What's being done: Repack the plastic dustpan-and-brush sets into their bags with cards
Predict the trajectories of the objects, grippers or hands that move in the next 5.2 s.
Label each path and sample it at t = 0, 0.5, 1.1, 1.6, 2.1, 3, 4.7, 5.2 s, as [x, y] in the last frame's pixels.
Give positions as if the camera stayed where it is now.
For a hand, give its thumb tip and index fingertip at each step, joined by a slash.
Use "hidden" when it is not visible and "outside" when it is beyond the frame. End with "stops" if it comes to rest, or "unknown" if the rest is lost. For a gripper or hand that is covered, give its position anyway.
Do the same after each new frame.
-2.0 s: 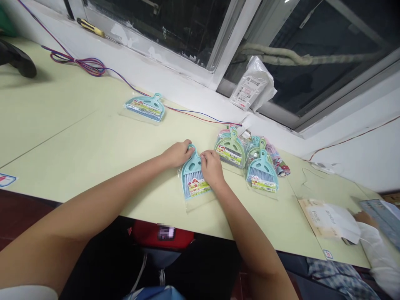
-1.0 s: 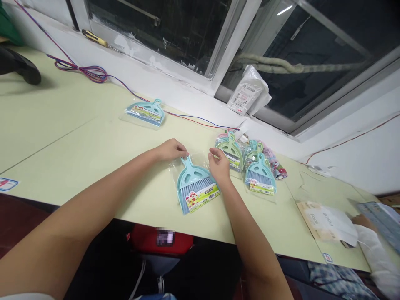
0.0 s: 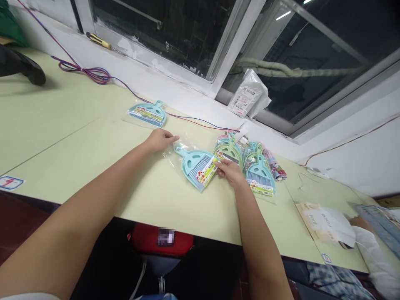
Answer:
light blue dustpan: [198, 167] [213, 171] [211, 170] [208, 170] [205, 166] [195, 159] [173, 143] [184, 150]
light blue hand brush: [196, 166] [211, 168] [209, 167] [206, 167] [204, 164] [193, 155] [171, 142] [182, 147]
colorful label card: [208, 170] [223, 172] [221, 171] [217, 171] [213, 167] [205, 163] [203, 155] [201, 160]
clear plastic bag: [186, 158] [171, 154] [170, 161] [169, 159] [168, 158] [155, 144] stops
left hand: [180, 138]/[175, 142] [163, 143]/[156, 135] [181, 147]/[180, 137] [177, 144]/[173, 134] [177, 149]/[175, 138] [190, 137]/[187, 141] [169, 128]/[167, 129] [178, 133]/[177, 136]
right hand: [213, 162]/[217, 163] [227, 164]/[227, 164] [226, 163]/[226, 162] [224, 162]/[223, 162] [220, 162]/[220, 160] [214, 157]/[214, 157] [208, 160]/[208, 159] [205, 161]/[203, 156]

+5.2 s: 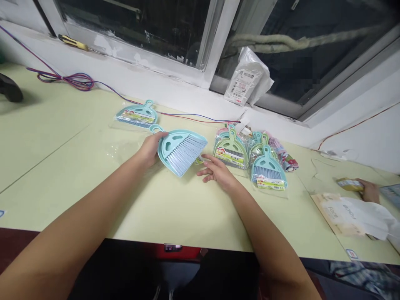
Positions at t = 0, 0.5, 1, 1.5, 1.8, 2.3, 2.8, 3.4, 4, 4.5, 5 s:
light blue dustpan: [179, 151] [181, 153] [181, 150] [192, 173] [199, 180] [197, 190] [199, 194] [200, 174] [176, 170] [176, 178] [175, 178]
light blue hand brush: [177, 148] [180, 150] [180, 147] [192, 172] [202, 178] [206, 185] [211, 185] [237, 172] [218, 178] stops
left hand: [170, 134]/[169, 137] [172, 136]/[169, 138] [172, 134]/[170, 136] [192, 146]/[193, 144] [202, 152]/[201, 147] [206, 157]/[205, 155] [208, 159]/[206, 159] [194, 143]/[195, 147] [174, 148]/[173, 142] [174, 156]/[174, 145] [150, 133]/[145, 142]
right hand: [203, 161]/[201, 155] [204, 164]/[201, 160] [213, 158]/[210, 158] [199, 168]/[194, 159] [201, 168]/[203, 168] [203, 171]/[207, 173] [204, 171]/[209, 174] [226, 157]/[227, 163] [217, 167]/[221, 170] [216, 170]/[218, 173] [234, 150]/[232, 160]

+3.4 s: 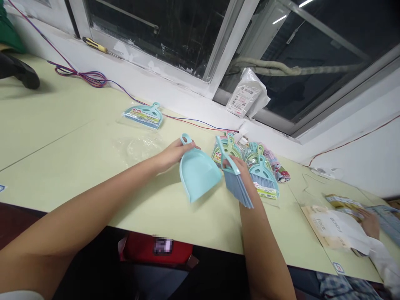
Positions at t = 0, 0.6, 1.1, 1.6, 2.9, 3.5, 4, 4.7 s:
light blue dustpan: [199, 173] [175, 169] [174, 177] [174, 177] [174, 177] [174, 177] [175, 177] [183, 185]
light blue hand brush: [234, 175] [215, 181] [212, 184] [214, 182] [212, 185] [211, 186] [213, 180] [196, 190]
left hand: [197, 143]/[197, 148] [177, 147]/[176, 142] [175, 155]/[177, 145] [156, 132]/[150, 139] [160, 130]/[154, 138] [165, 133]/[159, 141] [179, 150]/[176, 144] [186, 153]/[184, 153]
right hand: [225, 159]/[225, 166] [215, 170]/[218, 174] [214, 173]/[215, 176] [232, 156]/[229, 165] [211, 171]/[215, 175] [211, 178]/[213, 174] [214, 167]/[217, 164] [198, 176]/[200, 173]

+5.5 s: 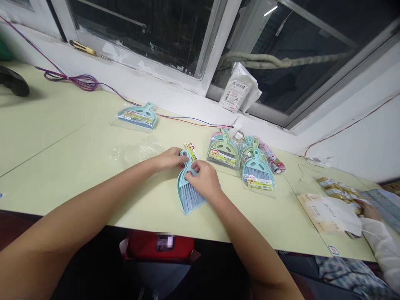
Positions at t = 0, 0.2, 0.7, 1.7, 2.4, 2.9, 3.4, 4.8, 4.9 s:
light blue dustpan: [189, 188] [188, 188] [193, 153] [198, 158] [196, 159] [198, 158] [198, 159] [194, 162] [194, 162]
light blue hand brush: [189, 185] [188, 185] [191, 150] [195, 156] [194, 156] [196, 155] [195, 156] [191, 160] [191, 159]
clear plastic bag: [138, 152] [138, 152] [138, 152] [150, 161] [148, 156] [150, 160] [150, 161] [161, 155] [161, 155]
left hand: [193, 163]/[187, 163] [192, 163]/[187, 162] [176, 137]/[174, 137] [157, 163]/[151, 157] [156, 164]/[152, 156] [165, 159]/[159, 154] [164, 160]/[161, 159] [178, 153]/[181, 146] [178, 152]/[182, 145]
right hand: [191, 173]/[192, 170] [189, 173]/[190, 170] [210, 150]/[207, 150] [206, 154]/[206, 153] [205, 154]/[205, 153] [206, 154]/[206, 152] [206, 154]/[206, 153] [201, 157]/[201, 156] [201, 157]/[201, 156]

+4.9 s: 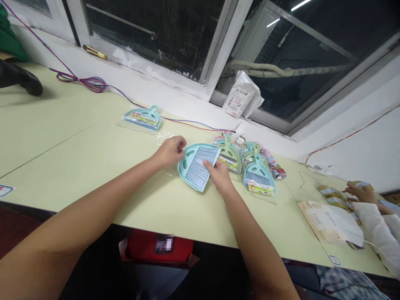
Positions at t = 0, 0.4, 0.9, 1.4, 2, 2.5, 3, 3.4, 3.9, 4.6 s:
light blue dustpan: [197, 164] [202, 162] [199, 161] [201, 159] [194, 159] [189, 154] [186, 150] [183, 145] [179, 137] [177, 140]
light blue hand brush: [194, 162] [199, 160] [196, 158] [199, 156] [192, 156] [187, 151] [185, 148] [182, 143] [176, 136] [175, 138]
colorful label card: hidden hidden hidden hidden hidden hidden [203, 160] [203, 160] [199, 162] [221, 158]
clear plastic bag: [168, 156] [174, 156] [182, 152] [183, 151] [184, 153] [188, 154] [186, 152] [184, 148] [180, 140] [179, 142]
left hand: [181, 154]/[186, 147] [184, 152]/[188, 146] [181, 139]/[183, 133] [176, 137]/[175, 136] [174, 136]/[172, 138] [170, 134]/[166, 134] [166, 132]/[164, 133] [161, 128]/[159, 129] [153, 123]/[151, 125] [152, 124]/[151, 125]
right hand: [204, 160]/[203, 159] [209, 157]/[209, 158] [206, 157]/[206, 157] [210, 156]/[210, 157] [213, 152]/[209, 156] [211, 157]/[212, 156] [203, 162]/[205, 163] [207, 160]/[207, 163] [199, 167]/[203, 167] [231, 153]/[232, 154]

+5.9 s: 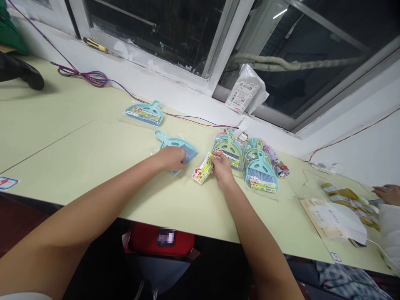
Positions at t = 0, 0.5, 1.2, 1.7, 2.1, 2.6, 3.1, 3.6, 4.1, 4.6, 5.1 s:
light blue dustpan: [181, 150] [181, 150] [181, 150] [181, 150] [181, 150] [181, 150] [181, 150] [181, 150] [181, 150] [181, 150] [180, 162]
light blue hand brush: [175, 145] [175, 145] [175, 145] [175, 145] [175, 145] [175, 145] [175, 145] [175, 145] [175, 145] [175, 145] [179, 160]
colorful label card: [204, 168] [203, 168] [198, 168] [202, 164] [196, 168] [203, 164] [201, 162] [201, 158] [200, 160] [193, 163] [186, 165]
clear plastic bag: [177, 156] [177, 156] [178, 157] [180, 157] [180, 157] [181, 157] [180, 157] [181, 159] [181, 159] [180, 161] [180, 164]
left hand: [182, 165]/[178, 167] [183, 167]/[181, 163] [186, 164]/[188, 163] [191, 165]/[191, 168] [190, 166]/[192, 168] [189, 165]/[191, 167] [191, 166]/[192, 167] [193, 166]/[195, 167] [194, 168]/[196, 170] [195, 171]/[197, 173] [165, 133]/[159, 133]
right hand: [210, 156]/[212, 154] [210, 156]/[212, 154] [205, 157]/[208, 156] [210, 158]/[213, 156] [203, 159]/[208, 156] [204, 162]/[210, 156] [202, 160]/[210, 155] [195, 163]/[198, 162] [195, 163]/[196, 164] [196, 168]/[195, 166] [193, 162]/[195, 166]

